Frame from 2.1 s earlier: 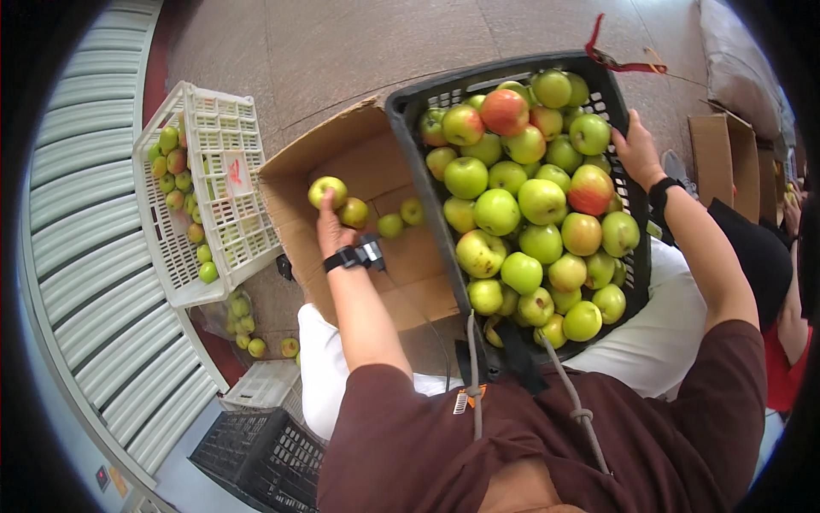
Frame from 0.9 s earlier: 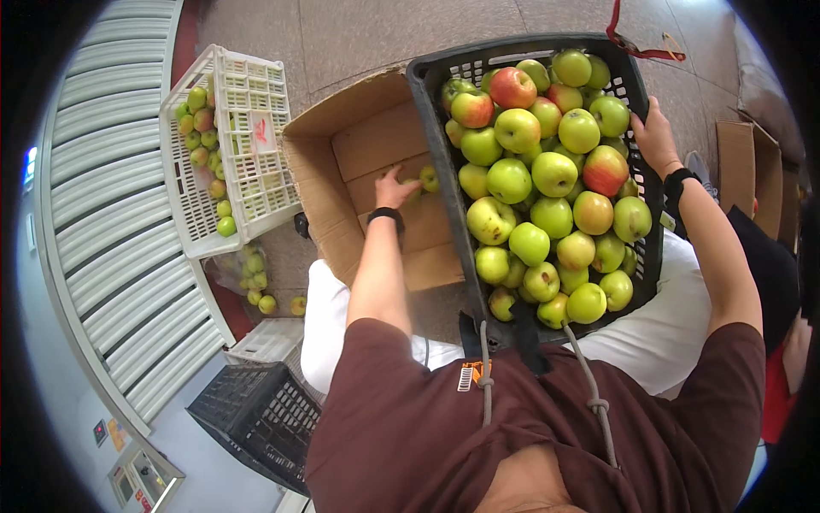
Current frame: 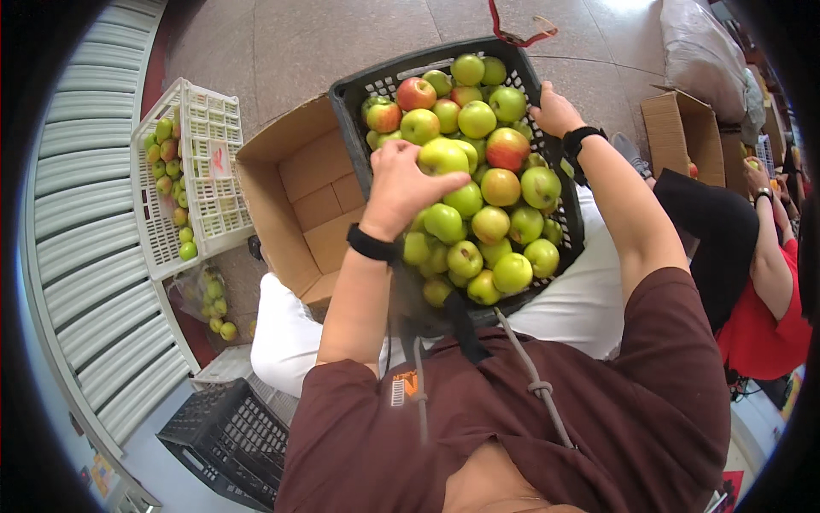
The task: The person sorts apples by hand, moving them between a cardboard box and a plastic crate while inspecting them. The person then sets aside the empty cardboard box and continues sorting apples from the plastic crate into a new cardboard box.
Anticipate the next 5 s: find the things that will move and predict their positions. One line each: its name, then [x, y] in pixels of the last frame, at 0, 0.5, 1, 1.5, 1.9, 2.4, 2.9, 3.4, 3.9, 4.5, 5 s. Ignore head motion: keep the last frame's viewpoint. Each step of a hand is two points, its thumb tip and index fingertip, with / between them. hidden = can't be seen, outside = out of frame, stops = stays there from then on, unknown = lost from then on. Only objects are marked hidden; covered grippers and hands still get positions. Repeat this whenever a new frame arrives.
open cardboard box: [307, 205] [307, 205] [307, 205] [301, 183] [193, 156] outside [677, 42] [571, 95] [592, 145] stops
green apple: [414, 198] [461, 207] [472, 208] stops
left hand: [461, 179]/[426, 151] [478, 247]/[479, 220] [340, 250]/[350, 251] [337, 244]/[336, 234] [268, 257]/[260, 240] [647, 168]/[644, 148] [322, 264]/[312, 254] [383, 254]/[380, 248] [390, 244]/[393, 233] [403, 263]/[401, 246] [377, 250]/[378, 232]
right hand: [535, 102]/[547, 87] [642, 219]/[642, 185] [632, 248]/[640, 234] [618, 244]/[623, 236] [583, 278]/[597, 260] [656, 192]/[666, 168] [698, 115]/[704, 111] [630, 158]/[629, 157] [637, 162]/[625, 142] [566, 237]/[573, 234] [547, 234]/[550, 229]

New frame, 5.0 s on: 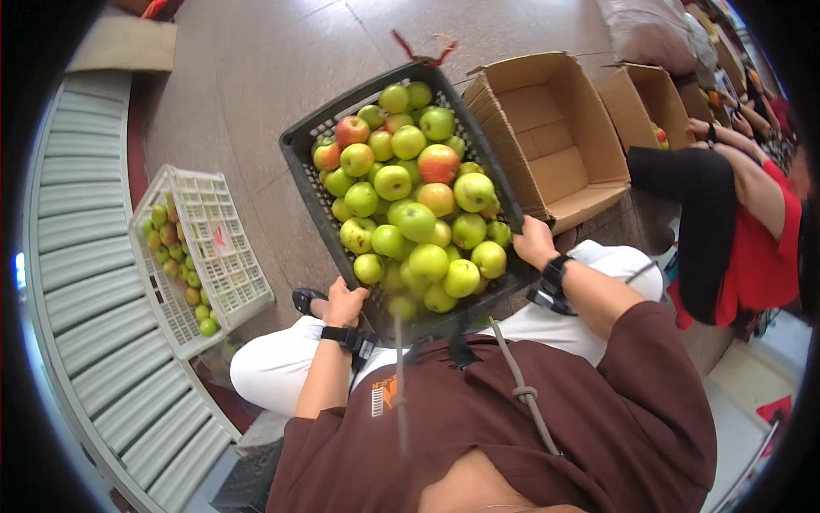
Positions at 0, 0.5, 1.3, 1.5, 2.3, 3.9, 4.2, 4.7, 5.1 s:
open cardboard box: [545, 141] [545, 141] [548, 150] [534, 157] stops
yellow-green apple: [488, 259] [488, 259] [488, 259] [488, 259] [475, 266] [519, 221] hidden hidden hidden
large pale green apple: [474, 191] [474, 191] [474, 191] [474, 191] [474, 191] [474, 191] [474, 191] [466, 196] [412, 285]
left hand: [360, 284]/[358, 269] [346, 265]/[343, 257] [405, 278]/[405, 269] [384, 267]/[386, 260] [397, 259]/[401, 257] [409, 257]/[417, 271] [417, 254]/[426, 268] [412, 257]/[423, 262] [388, 249]/[420, 252]
right hand: [515, 231]/[518, 226] [506, 205]/[515, 204] [534, 201]/[527, 189] [517, 221]/[507, 214] [481, 264]/[479, 237] [519, 230]/[508, 211] [538, 176]/[536, 167] [470, 200]/[459, 167] [432, 236]/[434, 243]

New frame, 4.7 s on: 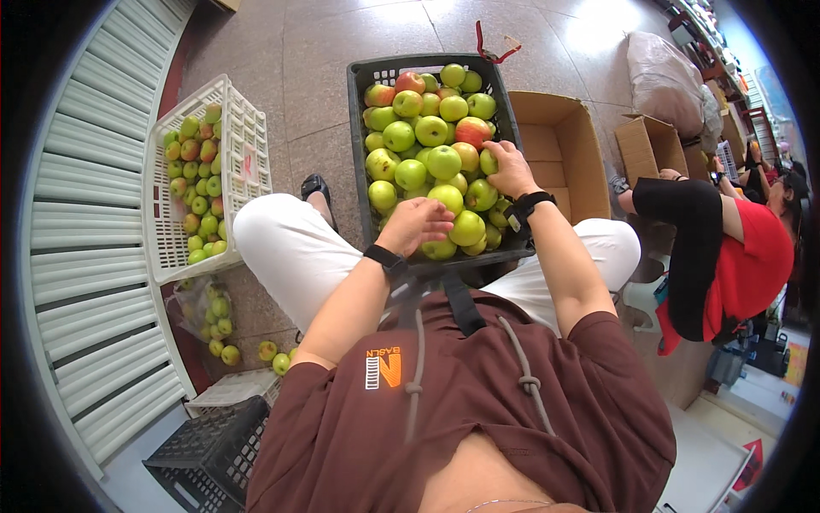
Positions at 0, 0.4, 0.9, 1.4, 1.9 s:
large pale green apple: [492, 160] [437, 207] [417, 204] [552, 151] [536, 219]
left hand: [437, 196]/[444, 207] [421, 175]/[446, 189] [395, 180]/[419, 181] [410, 187]/[424, 196] [403, 184]/[414, 195]
right hand: [493, 172]/[489, 141] [463, 173]/[460, 185] [451, 217]/[461, 200] [550, 148]/[552, 145] [536, 223]/[532, 203]

